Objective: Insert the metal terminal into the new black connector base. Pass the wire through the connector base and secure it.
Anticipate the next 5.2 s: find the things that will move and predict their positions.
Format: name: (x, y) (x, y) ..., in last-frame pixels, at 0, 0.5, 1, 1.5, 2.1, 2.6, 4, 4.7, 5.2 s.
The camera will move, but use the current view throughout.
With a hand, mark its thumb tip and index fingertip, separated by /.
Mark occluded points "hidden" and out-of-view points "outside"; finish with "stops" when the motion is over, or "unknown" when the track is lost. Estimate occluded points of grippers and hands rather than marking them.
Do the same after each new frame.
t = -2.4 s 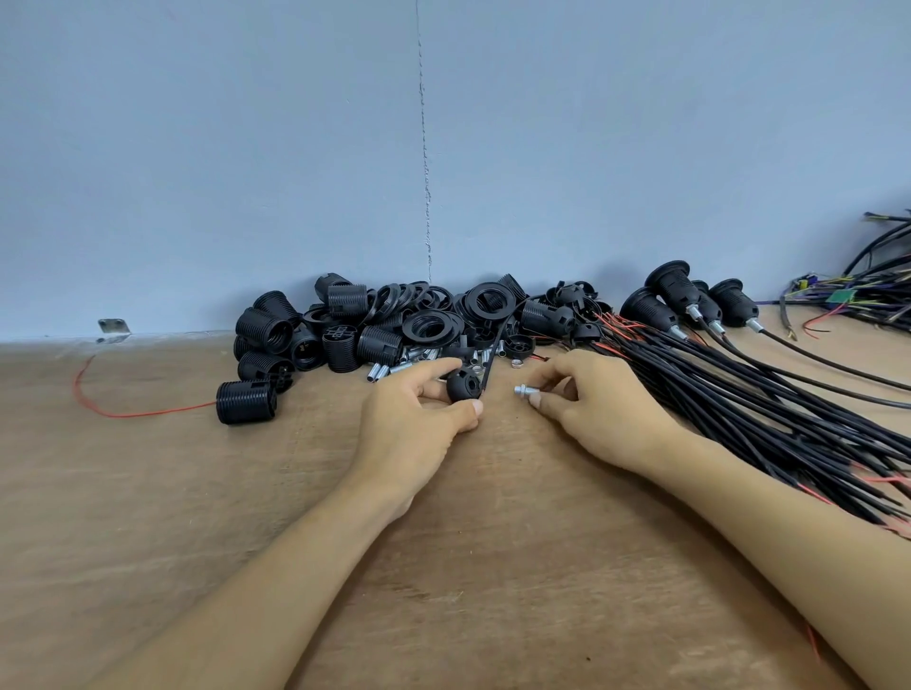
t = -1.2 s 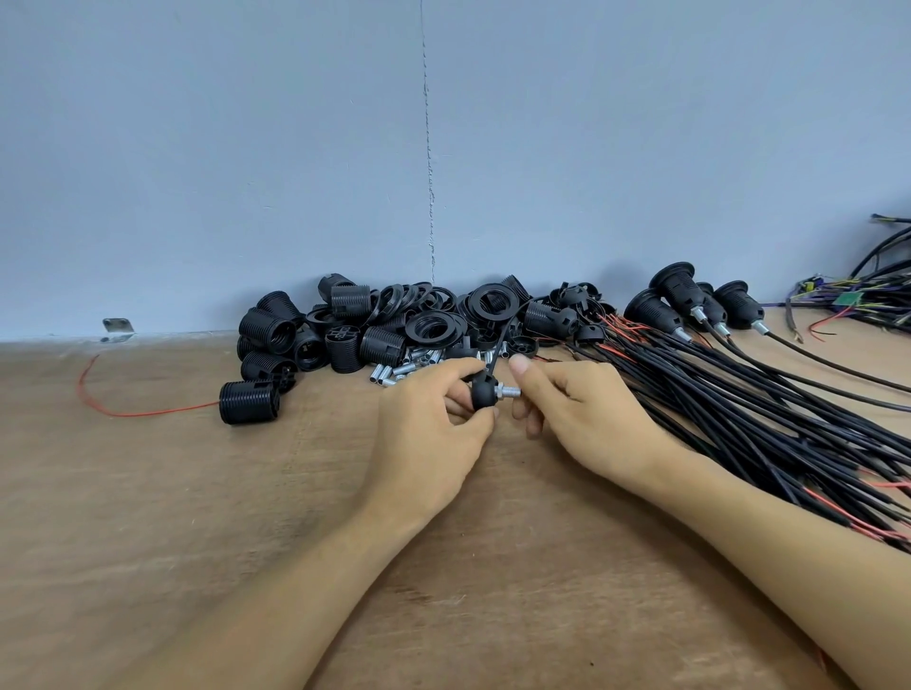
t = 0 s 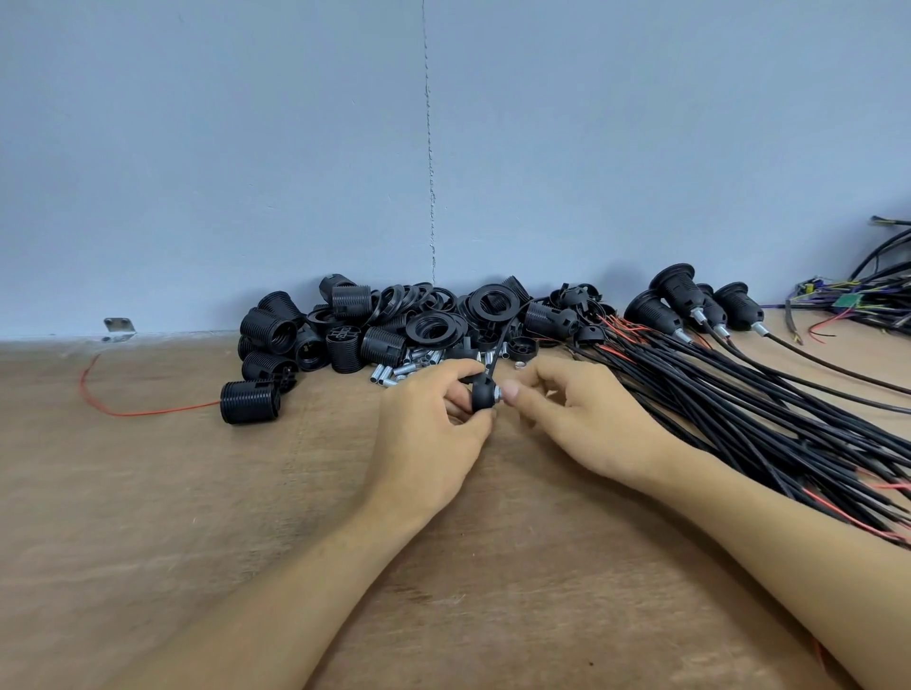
black connector base cap: (484, 391) (487, 393) (492, 392) (500, 397) (502, 395) (505, 398) (490, 425) (416, 394) (459, 407)
threaded metal terminal: (500, 393) (509, 394) (509, 389) (515, 393) (520, 391) (524, 390) hidden hidden hidden
black two-core cable: hidden hidden hidden hidden hidden hidden (666, 433) (525, 369) (687, 247)
left hand: (490, 411)/(497, 366) (499, 408)/(508, 365) (517, 400)/(510, 388) (523, 420)/(501, 388) (501, 359)/(515, 402) (527, 414)/(510, 386) (515, 366)/(517, 396) (428, 328)/(438, 356) (475, 348)/(481, 374)
right hand: (506, 377)/(514, 404) (510, 369)/(519, 396) (511, 379)/(523, 404) (507, 366)/(542, 415) (514, 367)/(525, 397) (521, 353)/(547, 415) (514, 383)/(493, 348) (530, 376)/(518, 369) (592, 300)/(576, 313)

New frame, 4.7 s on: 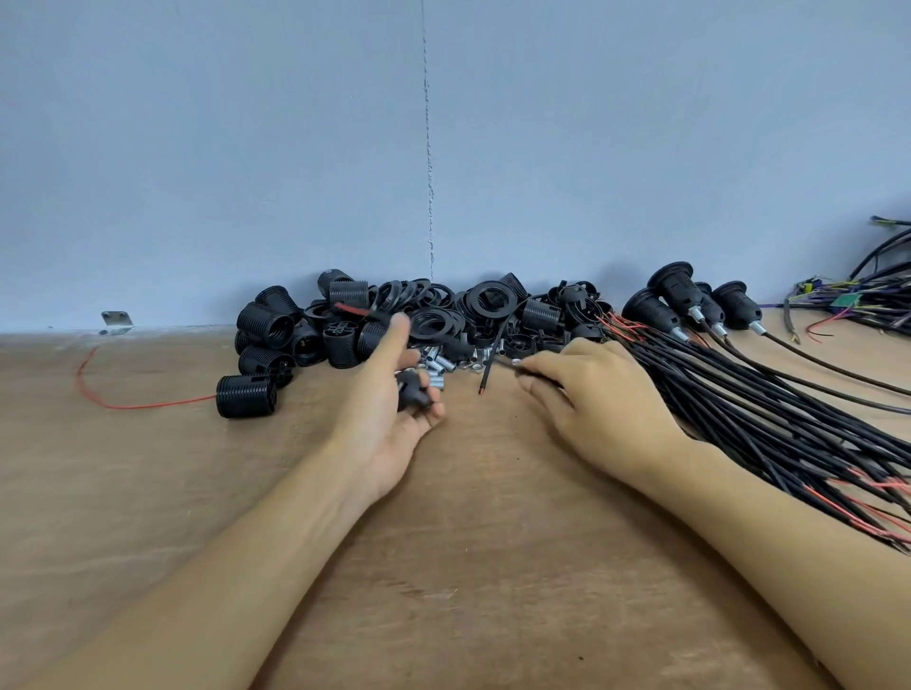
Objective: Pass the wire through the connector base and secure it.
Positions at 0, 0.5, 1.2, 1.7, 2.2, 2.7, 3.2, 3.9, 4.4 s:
black connector base cap: (411, 390) (454, 402) (446, 401) (447, 403) (446, 403) (444, 399) (473, 374) (531, 398) (509, 370)
threaded metal terminal: hidden hidden hidden hidden hidden hidden hidden (543, 423) (523, 394)
black two-core cable: (521, 366) (683, 245) (584, 321) (598, 312) (597, 313) (605, 314) (657, 283) (507, 287) (499, 283)
left hand: (425, 323)/(434, 351) (471, 344)/(477, 370) (430, 346)/(478, 373) (427, 350)/(486, 378) (422, 351)/(486, 372) (425, 348)/(494, 369) (471, 358)/(491, 363) (541, 417)/(538, 365) (519, 382)/(502, 300)
right hand: (525, 372)/(514, 365) (588, 297)/(572, 309) (534, 331)/(526, 330) (521, 347)/(511, 347) (515, 349)/(509, 351) (513, 352)/(509, 354) (534, 327)/(530, 341) (507, 341)/(511, 370) (522, 336)/(507, 355)

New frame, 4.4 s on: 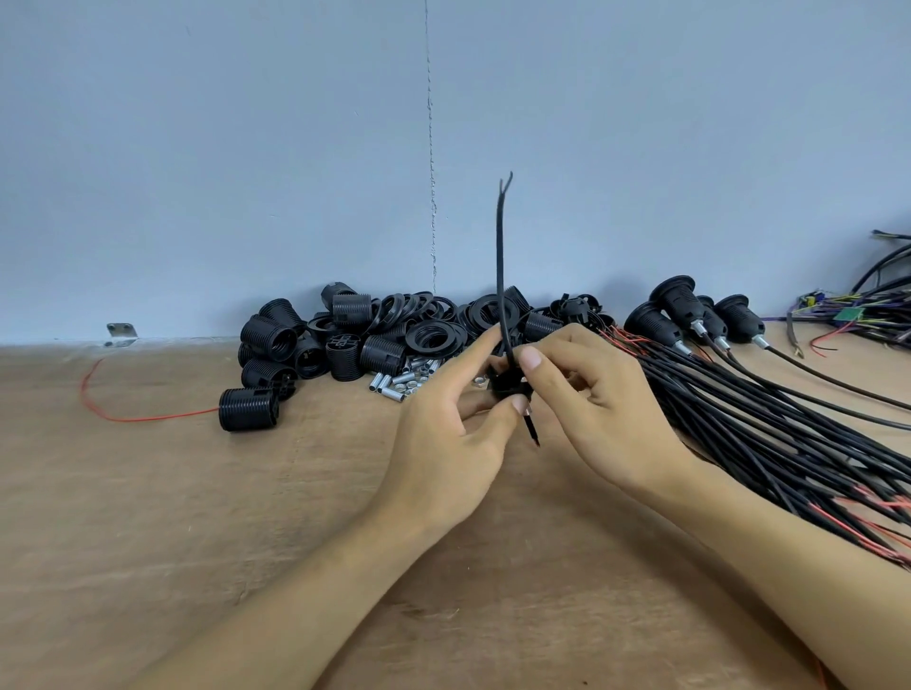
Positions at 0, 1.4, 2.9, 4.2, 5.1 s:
black connector base cap: (511, 386) (490, 398) (505, 413) (469, 423) (531, 403)
black two-core cable: (501, 299) (628, 377) (625, 410) (504, 432) (506, 404)
black threaded connector housing: (248, 410) (248, 410) (248, 410) (245, 416) (446, 409)
left hand: (521, 398)/(504, 316) (501, 414)/(475, 398) (468, 428)/(492, 399) (334, 411)/(317, 355) (456, 434)/(458, 384)
right hand: (524, 351)/(509, 371) (531, 403)/(507, 373) (497, 424)/(475, 384) (452, 440)/(437, 404) (514, 410)/(494, 400)

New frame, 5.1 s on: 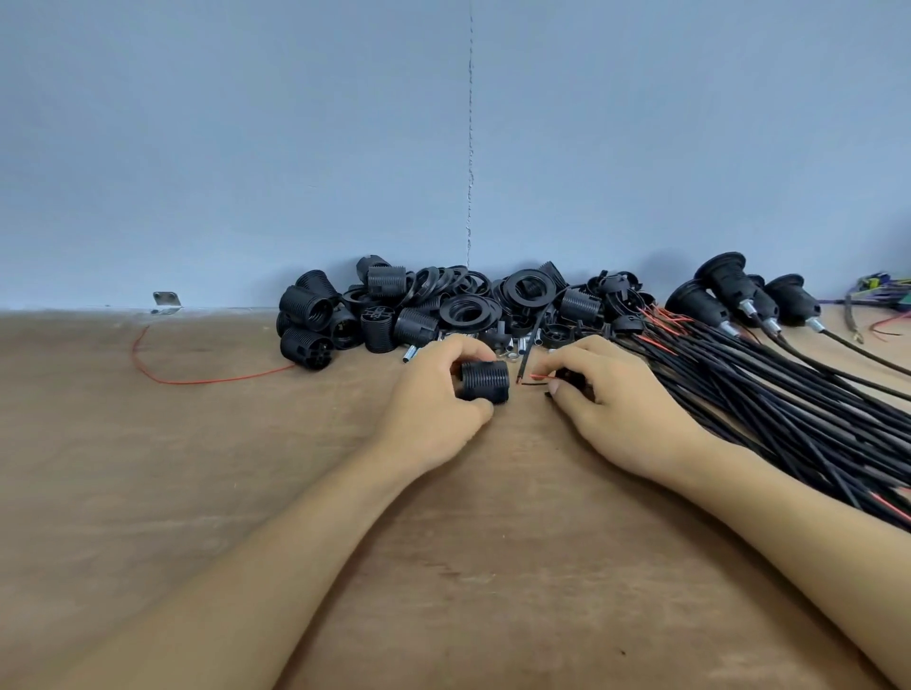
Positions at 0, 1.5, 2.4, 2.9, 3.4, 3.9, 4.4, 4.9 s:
black connector base cap: (569, 380) (582, 391) stops
black threaded connector housing: (484, 381) (496, 389) (504, 391) (507, 392) (508, 391) (505, 395) (509, 403) (507, 392)
left hand: (491, 408)/(494, 358) (490, 416)/(516, 373) (525, 416)/(532, 363) (528, 414)/(529, 361) (528, 410)/(523, 357) (527, 419)/(520, 359) (530, 425)/(529, 377) (523, 418)/(520, 368)
right hand: (551, 386)/(530, 376) (532, 394)/(551, 411) (538, 379)/(536, 385) (543, 381)/(541, 388) (541, 381)/(540, 386) (540, 389)/(545, 401) (538, 394)/(550, 411) (540, 381)/(541, 395)

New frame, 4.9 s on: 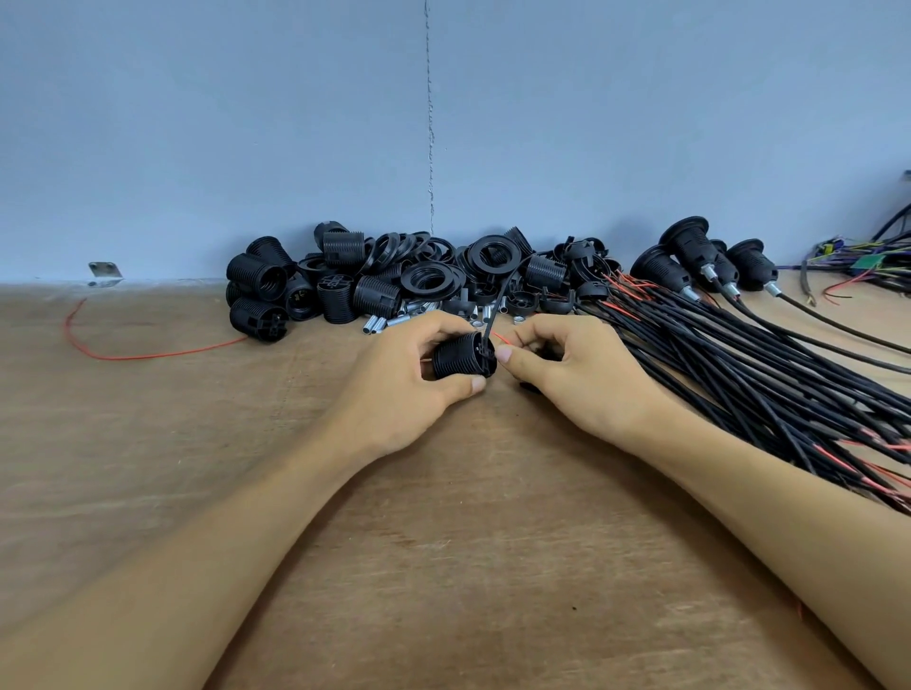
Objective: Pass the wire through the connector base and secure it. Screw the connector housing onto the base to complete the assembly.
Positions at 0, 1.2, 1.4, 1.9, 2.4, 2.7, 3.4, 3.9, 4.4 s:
black connector base cap: (548, 353) (539, 384) (538, 386) (533, 387) (538, 372) (540, 364) stops
black two-core cable: (510, 343) (497, 344) (495, 344) (491, 357) (492, 365) (495, 370) (493, 367) (496, 370) (512, 350)
black threaded connector housing: (463, 357) (460, 354) (460, 355) (461, 355) (459, 362) (462, 366) (460, 366) (463, 367) (457, 335)
left hand: (483, 385)/(480, 335) (473, 383)/(468, 335) (474, 382)/(469, 334) (482, 383)/(478, 330) (476, 379)/(481, 337) (486, 386)/(489, 332) (482, 384)/(483, 333) (484, 388)/(489, 339) (481, 351)/(460, 316)
right hand: (500, 347)/(502, 361) (502, 343)/(498, 345) (496, 345)/(495, 355) (499, 357)/(503, 367) (498, 361)/(502, 370) (499, 364)/(503, 370) (504, 365)/(503, 371) (503, 365)/(505, 373) (520, 380)/(521, 348)

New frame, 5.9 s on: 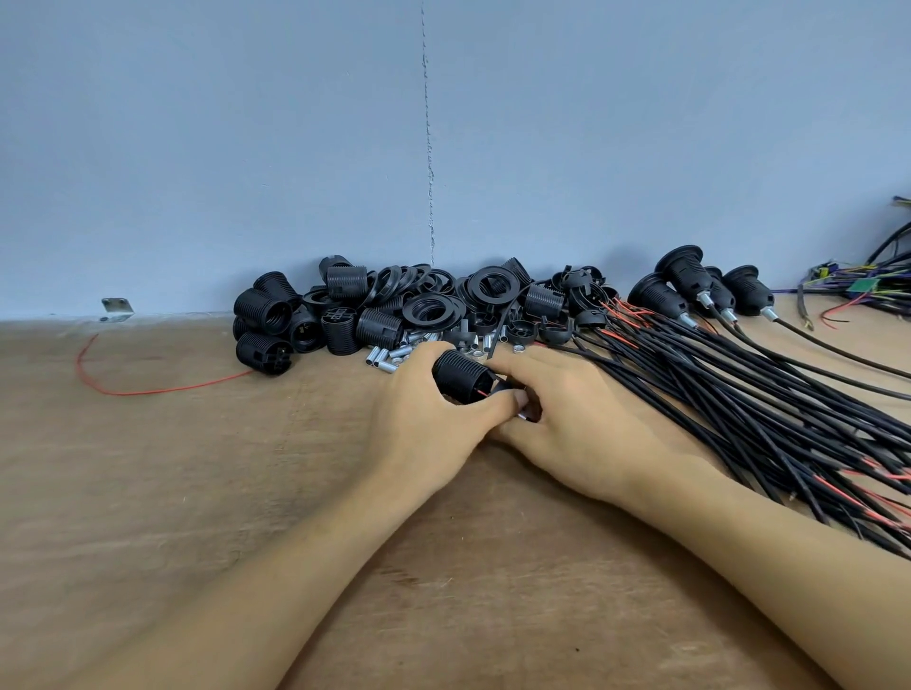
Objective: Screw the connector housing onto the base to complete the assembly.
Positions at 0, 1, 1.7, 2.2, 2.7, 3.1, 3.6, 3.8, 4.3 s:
black connector base cap: (500, 390) (501, 391) (501, 386) (503, 386) (503, 386) (505, 397) (501, 404) (503, 399) (523, 375)
black two-core cable: (487, 393) (539, 409) hidden hidden hidden hidden hidden hidden hidden
black threaded connector housing: (461, 376) (469, 377) (470, 373) (469, 373) (476, 375) (476, 384) (477, 391) (478, 386) (492, 378)
left hand: (526, 397)/(479, 370) (464, 360)/(452, 373) (524, 394)/(495, 367) (498, 369)/(489, 348) (465, 362)/(475, 347) (466, 369)/(477, 350) (468, 372)/(485, 360) (475, 374)/(485, 355) (486, 391)/(485, 358)
right hand: (485, 413)/(466, 365) (478, 414)/(495, 388) (504, 405)/(480, 363) (478, 406)/(476, 371) (473, 401)/(481, 364) (478, 414)/(470, 366) (474, 420)/(462, 369) (477, 414)/(459, 358) (519, 393)/(497, 343)

